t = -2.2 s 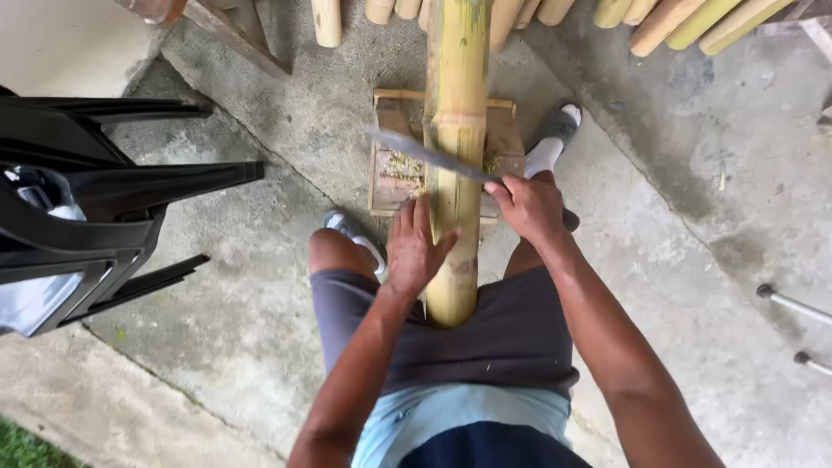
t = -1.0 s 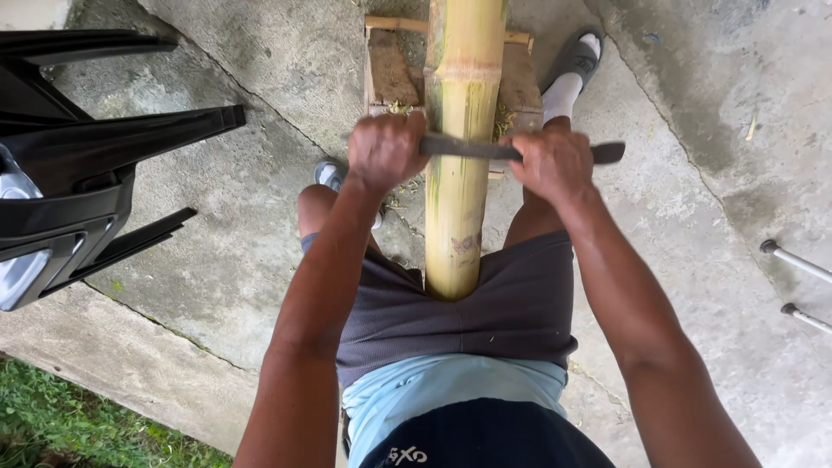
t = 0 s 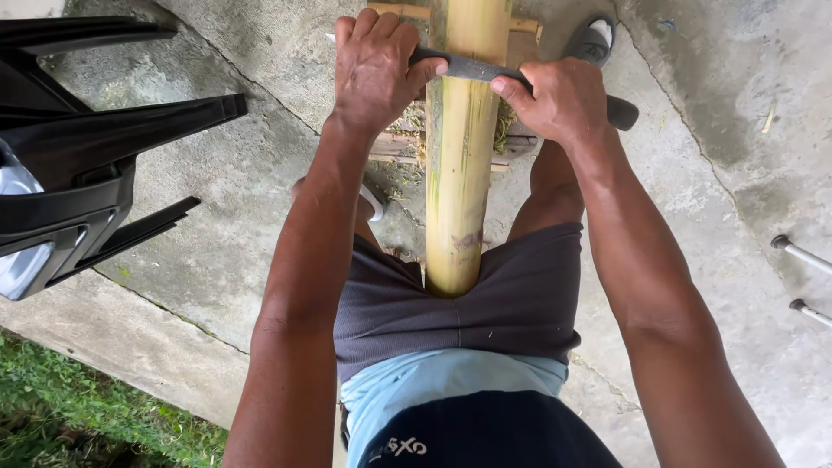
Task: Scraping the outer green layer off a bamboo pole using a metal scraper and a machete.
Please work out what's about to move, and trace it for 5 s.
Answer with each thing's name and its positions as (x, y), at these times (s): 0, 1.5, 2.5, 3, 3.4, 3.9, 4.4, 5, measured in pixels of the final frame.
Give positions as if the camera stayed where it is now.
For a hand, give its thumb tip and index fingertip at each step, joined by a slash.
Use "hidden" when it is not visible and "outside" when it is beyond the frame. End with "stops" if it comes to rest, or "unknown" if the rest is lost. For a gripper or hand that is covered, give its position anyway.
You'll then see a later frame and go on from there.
dark metal machete: (484, 72) (487, 130) (493, 99) (486, 153) (479, 252) (500, 112) (479, 247) (491, 107)
left hand: (449, 72)/(412, 55) (455, 131)/(415, 121) (467, 98)/(424, 88) (455, 152)/(415, 149) (453, 255)/(423, 250) (473, 112)/(433, 99) (458, 250)/(427, 248) (453, 107)/(411, 93)
right hand: (489, 88)/(532, 95) (491, 140)/(533, 149) (502, 109)/(536, 126) (491, 162)/(525, 173) (487, 258)/(514, 261) (504, 120)/(537, 132) (490, 253)/(517, 258) (490, 118)/(533, 132)

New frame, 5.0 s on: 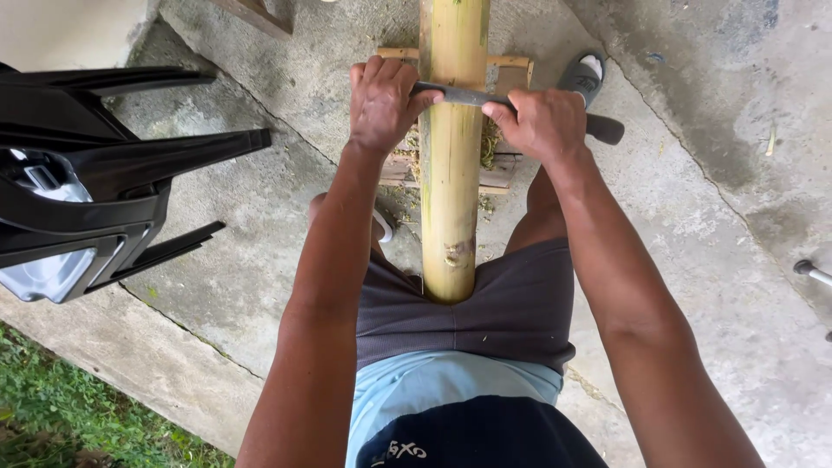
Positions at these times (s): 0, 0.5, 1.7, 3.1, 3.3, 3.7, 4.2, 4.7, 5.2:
dark metal machete: (481, 99) (479, 175) (479, 185) (483, 125) (480, 212) (479, 200) (490, 114) (484, 180) (466, 244)
left hand: (446, 98)/(411, 90) (448, 175)/(416, 175) (458, 187)/(426, 190) (450, 123)/(417, 118) (448, 215)/(420, 211) (455, 198)/(427, 197) (467, 110)/(436, 99) (460, 182)/(430, 175) (415, 249)/(403, 246)
right hand: (480, 108)/(521, 121) (484, 184)/(520, 194) (488, 198)/(517, 208) (488, 137)/(525, 149) (485, 219)/(514, 230) (488, 206)/(517, 215) (495, 124)/(523, 134) (488, 189)/(519, 200) (478, 250)/(495, 245)

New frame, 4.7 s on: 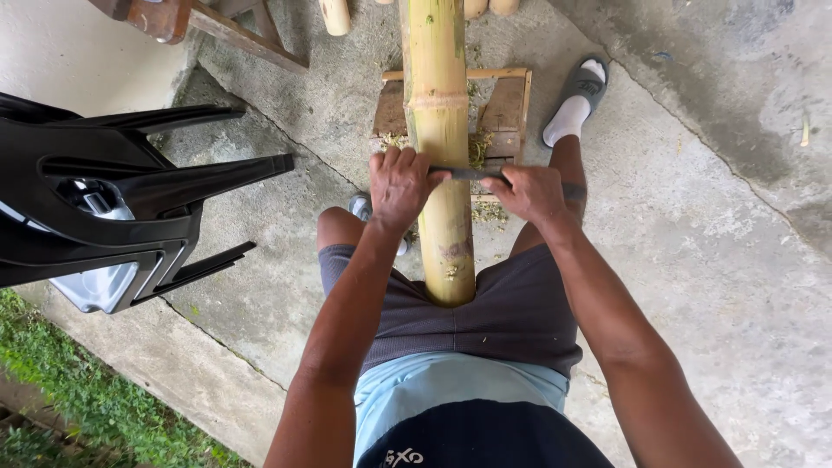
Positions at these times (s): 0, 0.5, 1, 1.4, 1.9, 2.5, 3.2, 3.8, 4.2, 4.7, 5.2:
dark metal machete: (476, 174) (466, 238) (466, 152) (465, 184) (465, 182) (464, 113) (475, 246) (481, 150) (472, 179) (469, 164) (471, 142)
left hand: (450, 175)/(422, 171) (418, 246)/(405, 243) (413, 148)/(393, 163) (412, 180)/(398, 186) (413, 178)/(398, 185) (401, 108)/(394, 116) (422, 254)/(414, 250) (424, 151)/(416, 154) (418, 173)/(409, 179) (413, 151)/(412, 155) (416, 138)/(407, 147)
right hand: (482, 183)/(515, 193) (478, 243)/(494, 238) (483, 164)/(495, 162) (486, 186)/(493, 190) (486, 186)/(487, 175) (482, 118)/(491, 108) (495, 249)/(501, 245) (501, 151)/(510, 146) (494, 181)/(498, 176) (485, 171)/(489, 162) (488, 157)/(496, 151)

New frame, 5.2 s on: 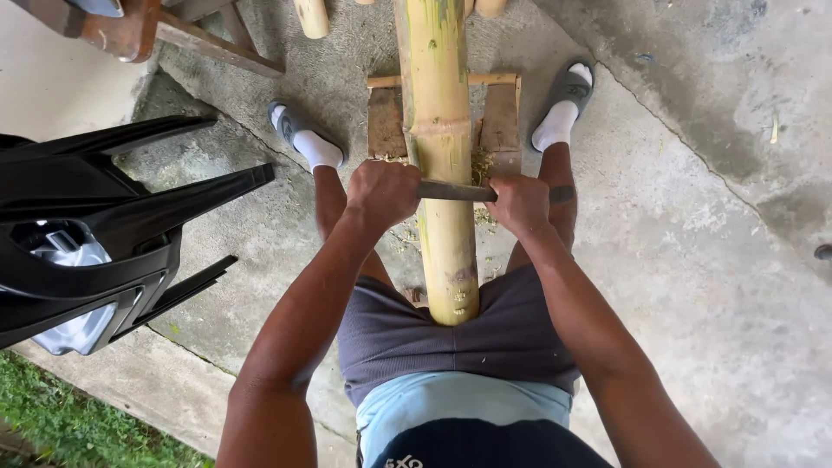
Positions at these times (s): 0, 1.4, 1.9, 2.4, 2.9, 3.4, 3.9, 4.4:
dark metal machete: (468, 192) (459, 173) (463, 163) (465, 165) (465, 184) (470, 244) (466, 181) (471, 165)
left hand: (414, 192)/(404, 199) (437, 174)/(403, 176) (440, 168)/(408, 164) (444, 166)/(416, 160) (444, 183)/(412, 181) (449, 245)/(418, 247) (440, 187)/(408, 191) (451, 164)/(424, 157)
right hand: (484, 204)/(492, 198) (468, 180)/(498, 190) (469, 172)/(501, 179) (476, 171)/(508, 182) (475, 191)/(504, 200) (478, 243)/(506, 250) (471, 187)/(505, 194) (480, 171)/(510, 183)

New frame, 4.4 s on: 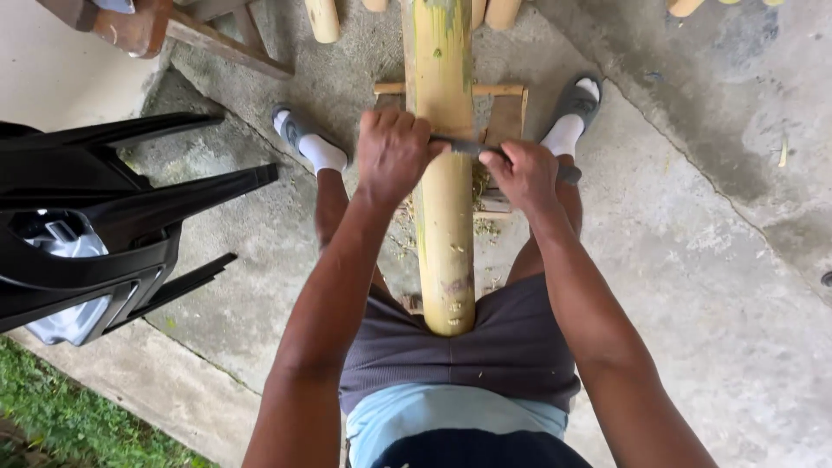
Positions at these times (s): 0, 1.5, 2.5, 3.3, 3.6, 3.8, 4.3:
dark metal machete: (469, 147) (468, 210) (472, 257) (469, 150) (471, 191) (473, 219) (481, 278)
left hand: (448, 145)/(420, 138) (439, 215)/(405, 222) (443, 262)/(412, 271) (451, 151)/(422, 136) (452, 192)/(421, 184) (456, 223)/(423, 219) (452, 284)/(425, 285)
right hand: (479, 153)/(510, 167) (471, 214)/(504, 223) (477, 254)/(505, 264) (478, 160)/(499, 173) (478, 195)/(503, 203) (480, 222)/(504, 230) (485, 281)/(512, 285)

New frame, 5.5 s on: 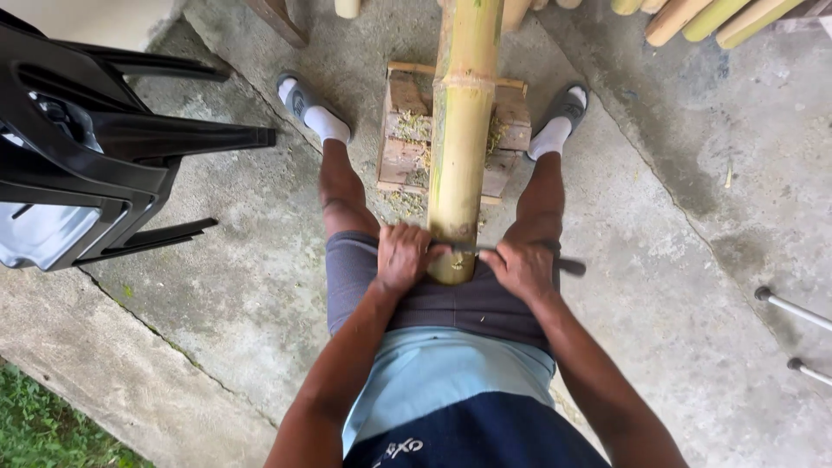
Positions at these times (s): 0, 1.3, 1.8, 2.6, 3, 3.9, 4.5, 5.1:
dark metal machete: (476, 252) (478, 249) (488, 156) (485, 119) (479, 195) (477, 151) (475, 257) (487, 119)
left hand: (449, 247)/(424, 241) (450, 248)/(426, 243) (457, 154)/(429, 147) (457, 121)/(430, 114) (449, 197)/(422, 197) (445, 153)/(419, 150) (443, 256)/(419, 251) (465, 112)/(434, 105)
right hand: (481, 255)/(504, 261) (484, 252)/(511, 259) (493, 154)/(521, 167) (489, 128)/(518, 142) (486, 201)/(514, 210) (479, 156)/(508, 167) (476, 259)/(503, 267) (490, 126)/(518, 140)

